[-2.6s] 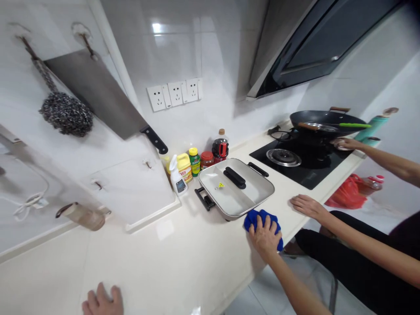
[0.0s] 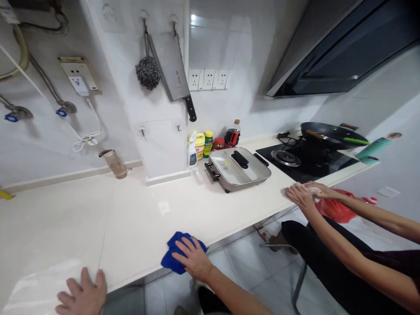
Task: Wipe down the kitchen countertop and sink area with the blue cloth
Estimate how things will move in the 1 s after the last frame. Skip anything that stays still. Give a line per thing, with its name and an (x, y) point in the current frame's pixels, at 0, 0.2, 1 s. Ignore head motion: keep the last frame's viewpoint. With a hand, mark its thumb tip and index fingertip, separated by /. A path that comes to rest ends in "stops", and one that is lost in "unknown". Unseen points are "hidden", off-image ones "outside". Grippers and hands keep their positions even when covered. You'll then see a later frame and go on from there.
blue cloth: (183, 252) (205, 242) (232, 231)
right hand: (183, 271)/(172, 255) (206, 256)/(195, 242) (232, 239)/(224, 227)

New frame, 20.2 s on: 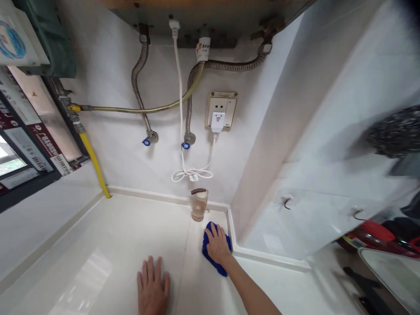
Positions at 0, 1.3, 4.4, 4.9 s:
blue cloth: (217, 248) outside outside outside
right hand: (207, 246)/(206, 231) outside/(239, 309) (308, 310)/(310, 283) outside

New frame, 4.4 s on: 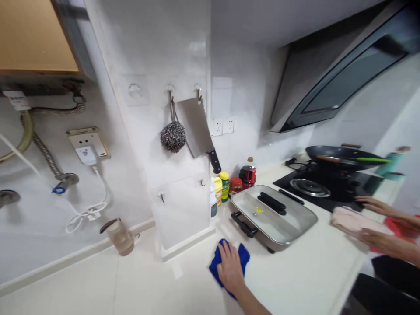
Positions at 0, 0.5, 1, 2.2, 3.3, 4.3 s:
blue cloth: (229, 264) outside (303, 303) outside (238, 269) outside
right hand: (223, 265)/(219, 245) outside/(240, 301) (296, 300)/(288, 276) outside/(270, 314) (226, 268)/(228, 251) outside/(200, 299)

